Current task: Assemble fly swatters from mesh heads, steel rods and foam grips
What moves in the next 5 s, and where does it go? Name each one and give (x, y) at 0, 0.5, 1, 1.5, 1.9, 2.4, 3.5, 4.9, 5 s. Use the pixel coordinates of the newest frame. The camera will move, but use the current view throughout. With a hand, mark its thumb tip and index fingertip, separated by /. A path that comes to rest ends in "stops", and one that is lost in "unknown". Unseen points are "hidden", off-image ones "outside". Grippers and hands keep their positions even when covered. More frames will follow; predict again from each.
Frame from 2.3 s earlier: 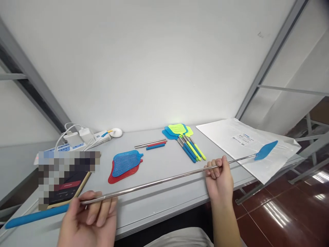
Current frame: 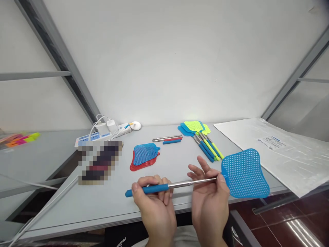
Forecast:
blue telescopic fly swatter: (198, 182) (211, 173) (221, 121) (210, 130) (204, 135) stops
blue foam grip: (172, 142) (172, 142) (172, 142) (172, 142) (172, 142) (172, 142) (169, 147) (161, 182) (162, 183)
steel rod: (167, 139) (167, 139) (167, 139) (167, 139) (167, 139) (167, 139) (168, 145) (208, 170) (208, 174)
left hand: (138, 183)/(157, 187) (165, 174)/(171, 164) (148, 172)/(147, 162) (155, 176)/(157, 168) (156, 177)/(158, 170) (157, 179)/(159, 174) (158, 180)/(160, 173) (159, 184)/(163, 181) (162, 184)/(165, 182)
right hand: (214, 173)/(203, 176) (194, 173)/(180, 166) (215, 128)/(215, 129) unknown

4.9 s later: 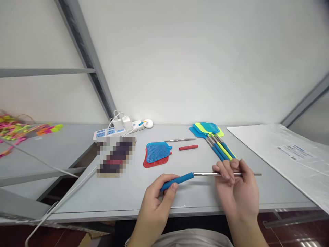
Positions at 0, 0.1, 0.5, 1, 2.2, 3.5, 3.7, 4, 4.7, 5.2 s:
blue foam grip: (177, 181) (179, 182) (179, 186) (183, 188) (216, 182) (215, 189) (214, 189) (213, 189) (171, 196) (119, 195)
steel rod: (226, 174) (226, 178) (230, 184) (220, 183) (232, 179) (235, 187) (234, 186) (233, 186) (192, 187) (137, 175)
red foam grip: (188, 148) (188, 148) (188, 148) (188, 148) (206, 171) (199, 158) (187, 146) (186, 147) (183, 148) (183, 148)
left hand: (177, 183)/(179, 180) (179, 183)/(181, 182) (176, 184)/(179, 186) (182, 187)/(184, 191) (215, 185)/(216, 185) (193, 155)/(193, 159) (187, 148)/(186, 143) (197, 154)/(195, 151) (177, 195)/(178, 200) (135, 181)/(140, 188)
right hand: (240, 161)/(238, 171) (241, 163)/(240, 173) (243, 166)/(244, 177) (230, 165)/(225, 175) (232, 166)/(231, 168) (242, 170)/(235, 178) (242, 170)/(233, 178) (243, 170)/(233, 176) (218, 162)/(201, 166) (150, 154)/(152, 141)

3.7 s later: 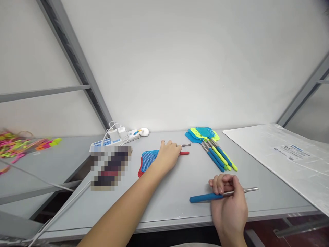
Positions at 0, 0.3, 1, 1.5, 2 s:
blue foam grip: (206, 198) (205, 198) (162, 208) (113, 209) (129, 197)
steel rod: (227, 193) (226, 193) (182, 198) (125, 188) (137, 181)
left hand: (181, 155)/(181, 150) (189, 162)/(189, 158) (167, 206)/(169, 212) (124, 194)/(131, 202) (135, 187)/(141, 195)
right hand: (233, 176)/(225, 185) (234, 176)/(224, 183) (207, 170)/(190, 174) (142, 165)/(145, 150) (150, 175)/(139, 150)

